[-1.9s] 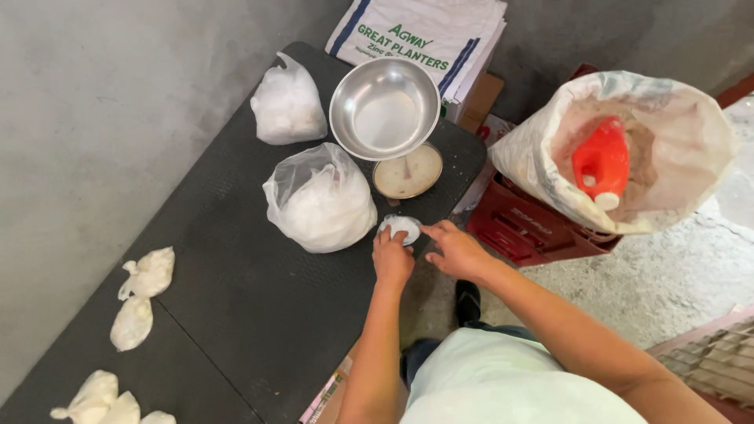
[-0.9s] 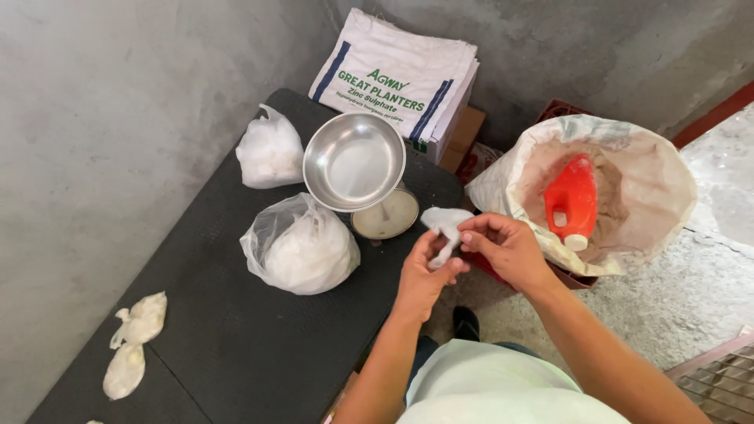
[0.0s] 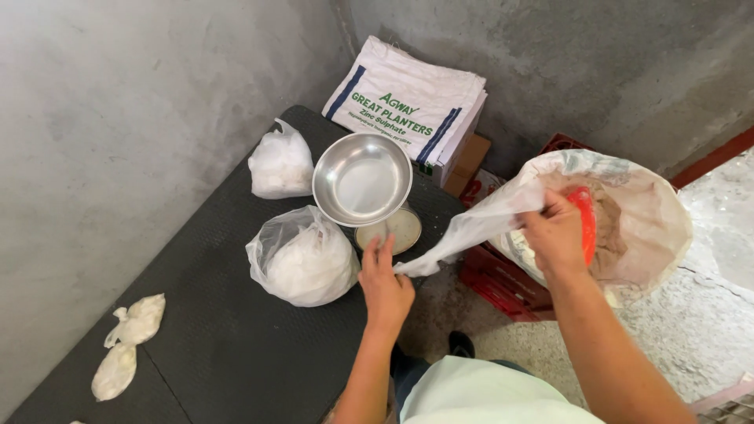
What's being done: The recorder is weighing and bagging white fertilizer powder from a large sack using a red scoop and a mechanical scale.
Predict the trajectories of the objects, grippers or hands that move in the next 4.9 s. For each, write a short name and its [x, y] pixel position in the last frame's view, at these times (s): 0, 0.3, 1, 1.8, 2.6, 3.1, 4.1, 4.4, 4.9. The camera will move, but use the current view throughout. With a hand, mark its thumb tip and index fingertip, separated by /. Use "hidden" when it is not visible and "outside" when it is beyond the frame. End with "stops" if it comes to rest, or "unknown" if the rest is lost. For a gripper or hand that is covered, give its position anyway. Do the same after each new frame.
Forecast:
small clear plastic bag: [477, 225] [456, 238] [456, 237] [471, 244] [450, 237] [443, 209] [355, 186] [355, 175] [358, 179]
left hand: [398, 269]/[392, 235] [464, 250]/[456, 246] [423, 250]/[422, 247] [450, 259]/[450, 255] [431, 240]/[427, 217] [407, 228]/[409, 209] [327, 191]/[322, 176] [327, 194]/[322, 167] [337, 186]/[341, 170]
right hand: [519, 206]/[517, 201] [458, 243]/[460, 240] [507, 219]/[505, 217] [499, 219]/[489, 218] [483, 242]/[472, 234] [477, 217]/[475, 183] [382, 175]/[360, 163] [387, 179]/[372, 160] [375, 172]/[357, 158]

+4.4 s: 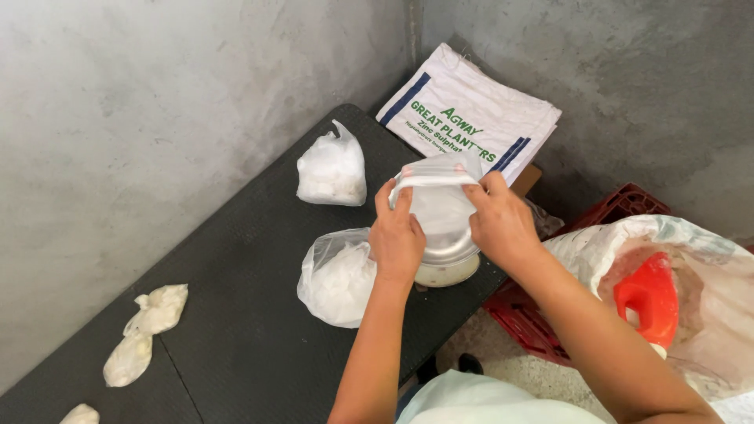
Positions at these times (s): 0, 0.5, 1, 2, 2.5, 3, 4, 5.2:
small clear plastic bag: [438, 200] [442, 205] [439, 210] [435, 203] [445, 215] stops
red plastic scoop: [650, 300] [650, 300] [650, 300] [650, 300] [650, 300] [674, 286] [667, 261] [735, 311]
left hand: [408, 218]/[411, 188] [426, 214]/[437, 197] [408, 227]/[413, 214] [427, 240]/[413, 208] [452, 251]/[452, 220] [643, 290]/[646, 261] [612, 282]/[606, 253] [612, 278]/[605, 247]
right hand: [480, 214]/[465, 189] [467, 203]/[450, 184] [490, 213]/[462, 197] [454, 235]/[436, 229] [560, 276]/[549, 256] [648, 310]/[651, 303] [671, 281]/[690, 277] [753, 338]/outside

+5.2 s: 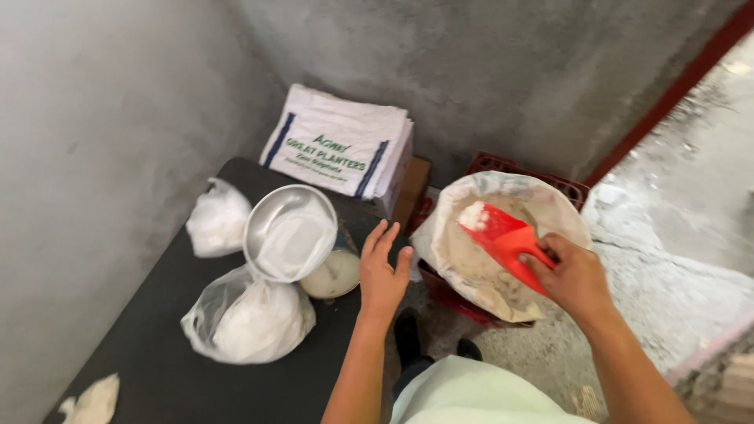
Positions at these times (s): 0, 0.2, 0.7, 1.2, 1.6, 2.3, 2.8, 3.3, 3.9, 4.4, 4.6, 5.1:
red plastic scoop: [509, 241] [496, 245] [327, 260] [272, 243] [308, 250] [527, 237] [522, 248] [494, 253] [514, 270] [486, 243] [486, 240] [479, 230]
left hand: [407, 248]/[395, 225] [385, 260]/[372, 239] [279, 276]/[267, 259] [264, 271]/[253, 249] [259, 265]/[245, 239] [426, 243]/[422, 219] [456, 275]/[439, 242] [453, 266]/[436, 232] [457, 268]/[434, 231] [458, 267]/[434, 231] [459, 267]/[435, 232] [463, 265]/[443, 231]
right hand: [524, 258]/[539, 247] [517, 261]/[530, 250] [343, 262]/[351, 242] [289, 235]/[292, 234] [328, 253]/[339, 238] [547, 247]/[560, 239] [530, 253]/[539, 245] [502, 251]/[510, 245] [520, 271]/[527, 260] [494, 253]/[505, 248] [495, 251]/[504, 245] [488, 242]/[497, 237]

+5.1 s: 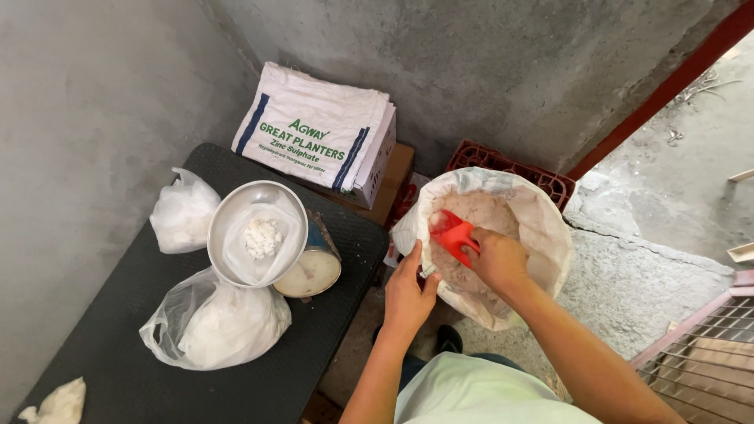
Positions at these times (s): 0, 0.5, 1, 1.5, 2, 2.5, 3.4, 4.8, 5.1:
small clear plastic bag: [262, 238] [262, 238] [262, 238] [249, 249] [261, 237] stops
red plastic scoop: [456, 237] [478, 245] [384, 259] [241, 252] [256, 247] [417, 233] [485, 261] [479, 245] [484, 244]
left hand: [438, 275]/[417, 239] [422, 264]/[404, 233] [293, 278]/[265, 255] [239, 291]/[217, 269] [220, 283]/[195, 263] [326, 251]/[316, 227] [427, 273]/[408, 240] [427, 263]/[410, 231] [423, 255]/[407, 225]
right hand: [465, 249]/[474, 242] [493, 262]/[505, 252] [411, 270]/[424, 254] [256, 256]/[260, 243] [274, 256]/[286, 241] [436, 240]/[447, 235] [494, 268]/[501, 258] [490, 256]/[505, 251] [499, 260]/[515, 254]

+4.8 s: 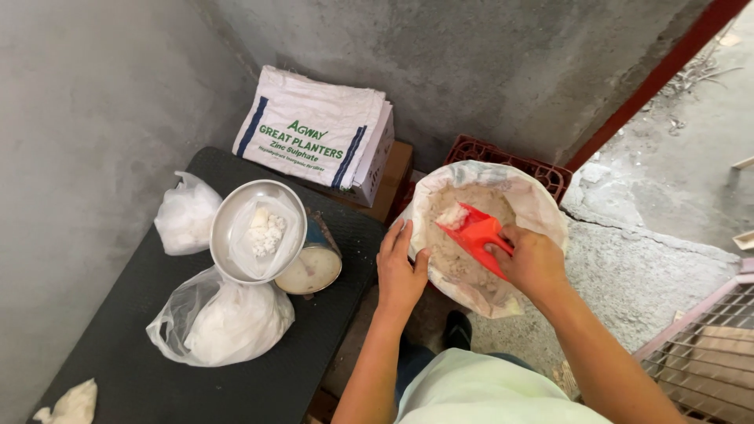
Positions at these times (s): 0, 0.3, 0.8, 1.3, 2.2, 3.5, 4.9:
red plastic scoop: [477, 236] [481, 233] [351, 236] [242, 252] [390, 206] [524, 264] [465, 252]
large white sack of powder: [485, 238] [485, 238] [485, 238] [485, 238] [485, 238] [486, 260] [480, 252]
left hand: [426, 253]/[409, 223] [420, 244]/[405, 215] [275, 272]/[244, 251] [254, 278]/[235, 260] [315, 241]/[289, 214] [428, 241]/[429, 236] [416, 259]/[411, 242]
right hand: [488, 246]/[503, 241] [496, 248]/[511, 242] [373, 243]/[386, 227] [263, 249]/[261, 241] [410, 221]/[424, 216] [538, 281]/[551, 276] [475, 264]/[483, 253]

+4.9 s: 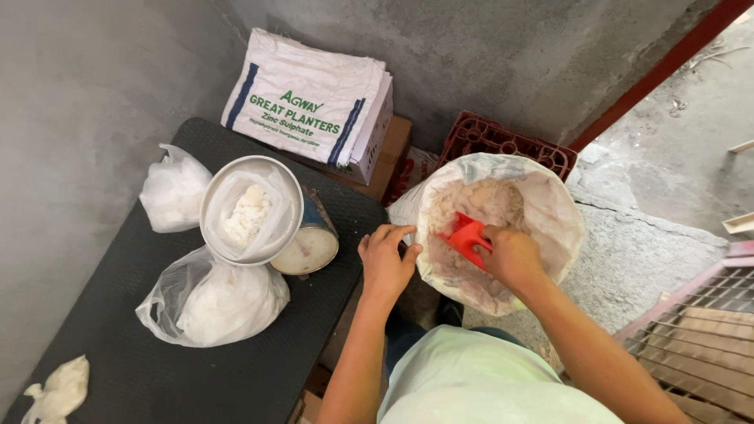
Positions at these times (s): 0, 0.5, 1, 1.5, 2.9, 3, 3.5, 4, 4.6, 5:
small clear plastic bag: [250, 213] [250, 213] [250, 213] [249, 230] [251, 212] stops
red plastic scoop: [468, 238] [499, 239] [371, 250] [221, 241] [534, 271] [535, 271] [499, 254] [479, 242] [465, 230] [465, 236]
left hand: [419, 248]/[414, 230] [423, 237]/[411, 222] [263, 278]/[231, 262] [252, 271]/[219, 253] [442, 312]/[412, 284] [448, 310]/[416, 283] [455, 288]/[422, 260] [464, 292]/[426, 257] [460, 294]/[424, 253] [462, 296]/[429, 256]
right hand: [478, 250]/[486, 239] [522, 253]/[535, 244] [397, 256]/[403, 232] [225, 230]/[228, 226] [552, 278]/[566, 267] [549, 277]/[566, 264] [512, 264]/[516, 249] [489, 248]/[497, 238] [472, 237]/[482, 228] [477, 243]/[486, 231]

